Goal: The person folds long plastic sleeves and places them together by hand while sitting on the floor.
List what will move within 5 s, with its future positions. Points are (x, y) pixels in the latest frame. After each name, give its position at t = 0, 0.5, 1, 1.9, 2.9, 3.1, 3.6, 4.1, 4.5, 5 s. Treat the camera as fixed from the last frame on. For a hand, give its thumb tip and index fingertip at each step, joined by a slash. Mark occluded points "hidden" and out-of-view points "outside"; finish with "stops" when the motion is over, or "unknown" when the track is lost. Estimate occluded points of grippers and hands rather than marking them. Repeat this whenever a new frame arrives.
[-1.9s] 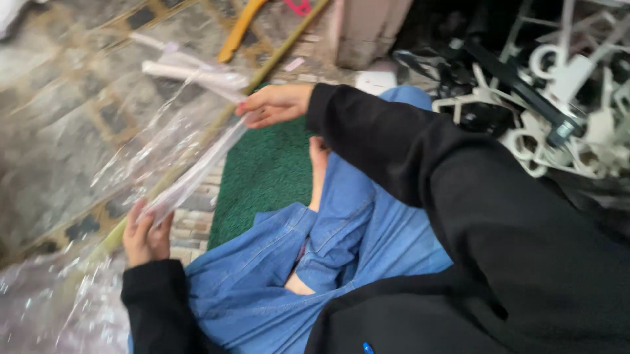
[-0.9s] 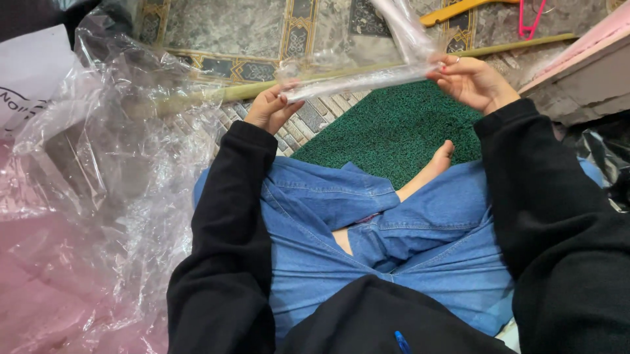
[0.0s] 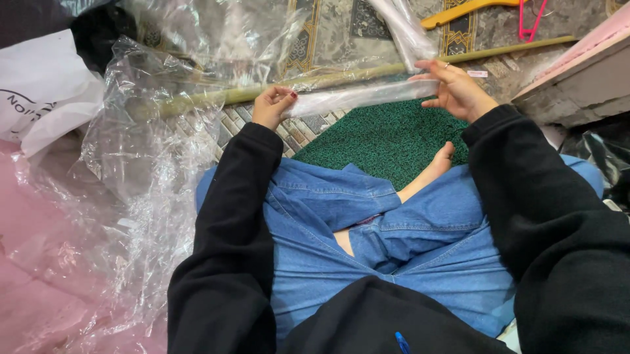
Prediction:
folded clear plastic sleeve: (360, 96) (355, 96) (360, 96) (356, 90) (406, 55) (401, 81) (357, 56) (365, 42) stops
clear plastic sleeve: hidden hidden hidden hidden hidden hidden outside outside outside (341, 118)
left hand: (292, 99)/(289, 91) (287, 100)/(286, 84) (300, 119)/(300, 97) (291, 95)/(295, 91) (373, 112)/(375, 118) (368, 112)/(367, 124) (356, 90)/(343, 74) (377, 83)/(385, 66) (267, 46)/(305, 47) (259, 95)/(222, 88)
right hand: (433, 64)/(417, 63) (424, 80)/(422, 72) (431, 81)/(435, 79) (425, 78)/(426, 71) (360, 91)/(355, 90) (391, 70)/(390, 65) outside outside (452, 26)/(446, 17) (437, 95)/(426, 97)

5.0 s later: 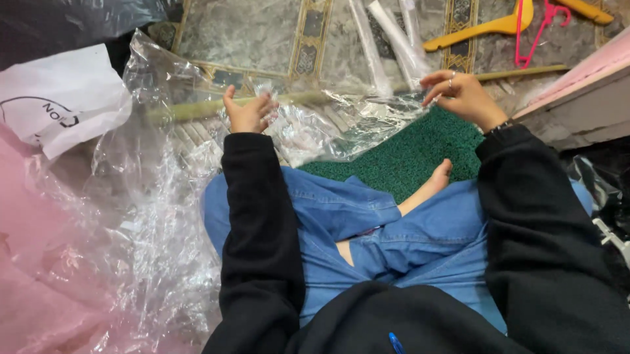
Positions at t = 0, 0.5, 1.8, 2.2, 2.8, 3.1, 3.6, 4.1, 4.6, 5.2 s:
clear plastic sleeve: (345, 120) (349, 114) (360, 100) (360, 93) (360, 78) (358, 90) (356, 87) (354, 87) (353, 94) (353, 95)
left hand: (267, 94)/(232, 86) (288, 127)/(272, 115) (311, 165)/(314, 152) (310, 137)/(309, 135) (309, 128)/(300, 121) (311, 133)/(310, 126) (316, 140)/(309, 127) (305, 126)/(300, 126) (306, 133)/(304, 124) (307, 139)/(300, 117)
right hand: (437, 101)/(426, 103) (417, 89)/(421, 78) (406, 148)/(406, 145) (416, 139)/(419, 138) (420, 116)/(425, 113) (415, 125)/(413, 118) (414, 127)/(411, 119) (413, 107)/(418, 107) (413, 114)/(408, 104) (417, 126)/(409, 115)

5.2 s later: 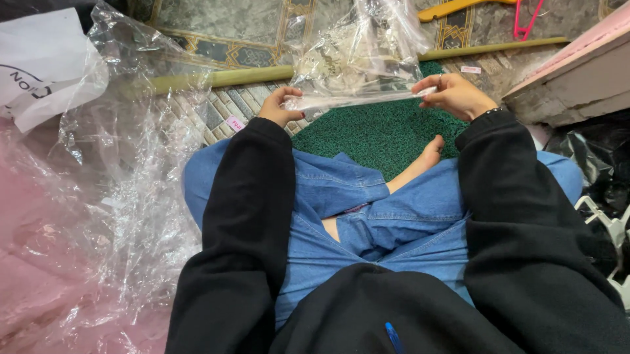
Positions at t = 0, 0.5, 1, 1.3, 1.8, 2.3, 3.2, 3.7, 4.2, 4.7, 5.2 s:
clear plastic sleeve: (356, 67) (350, 69) (350, 95) (353, 105) (347, 103) (350, 99) (341, 100) (353, 98) (355, 96) (355, 93) (352, 99)
left hand: (306, 114)/(299, 91) (291, 101)/(285, 100) (296, 120)/(282, 109) (317, 110)/(295, 107) (286, 79)/(271, 82) (295, 111)/(289, 103) (270, 70)/(263, 66) (307, 47)/(298, 18) (328, 35)/(318, 38) (330, 21)/(324, 28) (332, 17)/(318, 12)
right hand: (422, 100)/(414, 88) (416, 84)/(418, 83) (405, 114)/(409, 103) (409, 129)/(406, 124) (408, 132)/(409, 128) (410, 127)/(409, 123) (405, 125)/(404, 118) (407, 125)/(406, 116) (407, 124)/(408, 115) stops

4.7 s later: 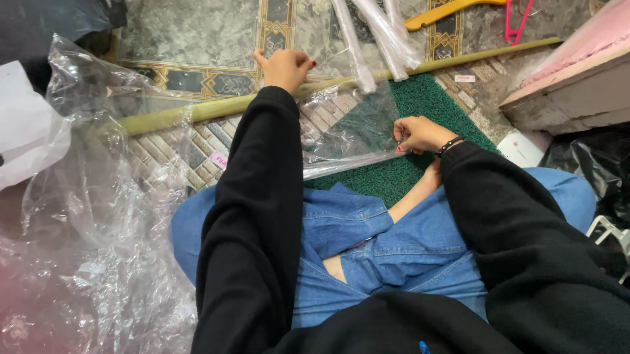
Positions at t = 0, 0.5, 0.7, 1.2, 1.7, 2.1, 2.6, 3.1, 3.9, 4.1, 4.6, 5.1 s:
clear plastic sleeve: (346, 128) (344, 133) (349, 132) (343, 136) (330, 141) (331, 147) (333, 150) (332, 148) (338, 143) stops
left hand: (314, 60)/(308, 67) (316, 56)/(301, 52) (330, 68)/(323, 63) (275, 29)/(278, 31) (339, 193)/(333, 173) (330, 181)/(330, 172) (325, 177)/(327, 175) (310, 171)/(314, 166) (303, 154)/(304, 143) (325, 156)/(310, 152) (294, 151)/(296, 150) (303, 160)/(300, 160)
right hand: (403, 151)/(402, 143) (405, 150)/(403, 141) (405, 150)/(404, 141) (403, 152)/(402, 144) (397, 154)/(400, 147) (376, 191)/(373, 170) (379, 167)/(378, 165) (367, 180)/(371, 162) (384, 146)/(377, 139) (384, 149)/(384, 144) (379, 164)/(382, 153) (378, 155)/(380, 142)

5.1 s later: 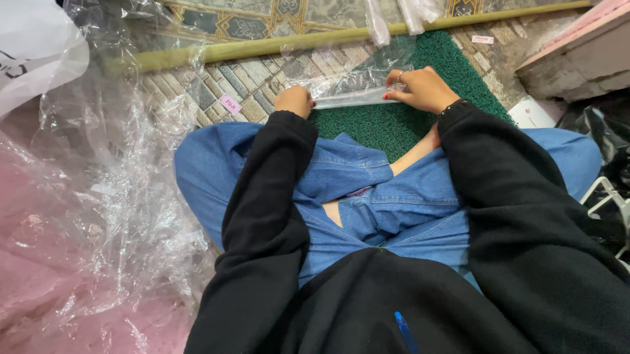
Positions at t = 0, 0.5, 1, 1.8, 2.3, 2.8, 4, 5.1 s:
clear plastic sleeve: (350, 84) (351, 86) (355, 91) (359, 84) (360, 75) (370, 55) (378, 57) (389, 27)
left hand: (312, 104)/(309, 104) (301, 93)/(301, 82) (318, 107)/(302, 97) (309, 86)/(298, 93) (298, 72)/(294, 60) (299, 64)/(298, 55) (290, 61)/(298, 69) (341, 77)/(323, 54)
right hand: (387, 97)/(390, 85) (390, 92)/(391, 82) (392, 114)/(388, 97) (408, 79)/(430, 65) (422, 67)/(423, 67) (437, 40)/(426, 51) (497, 11)/(475, 28) (459, 26)/(425, 36)

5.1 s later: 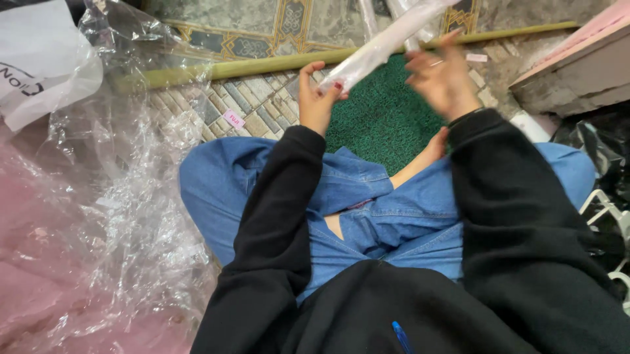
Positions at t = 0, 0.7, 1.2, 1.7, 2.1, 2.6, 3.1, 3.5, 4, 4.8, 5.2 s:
clear plastic sleeve: (386, 41) (391, 62) outside (370, 1) (370, 1) (370, 1) hidden hidden hidden hidden hidden
crinkled clear plastic sleeve: (150, 75) (150, 75) (150, 75) (150, 75) (199, 46) (283, 74) (382, 28) (373, 46) (367, 57) (368, 38) (363, 51)
left hand: (340, 89)/(322, 66) (327, 97)/(325, 73) (295, 73)/(280, 68) (131, 57)/(57, 69) (194, 47)/(187, 47) (259, 93)/(222, 55) (208, 131)/(180, 114) (302, 22)/(288, 31) (292, 43)/(293, 41) (332, 92)/(320, 92) (320, 101)/(311, 92)
right hand: (453, 40)/(421, 50) (432, 47)/(429, 43) (393, 3)/(376, 16) (376, 107)/(367, 108) (372, 69)/(381, 37) (350, 73)/(350, 70) (459, 17)/(457, 16) (423, 78)/(417, 81) (449, 55)/(432, 66) (417, 78)/(416, 74) (424, 84)/(423, 74)

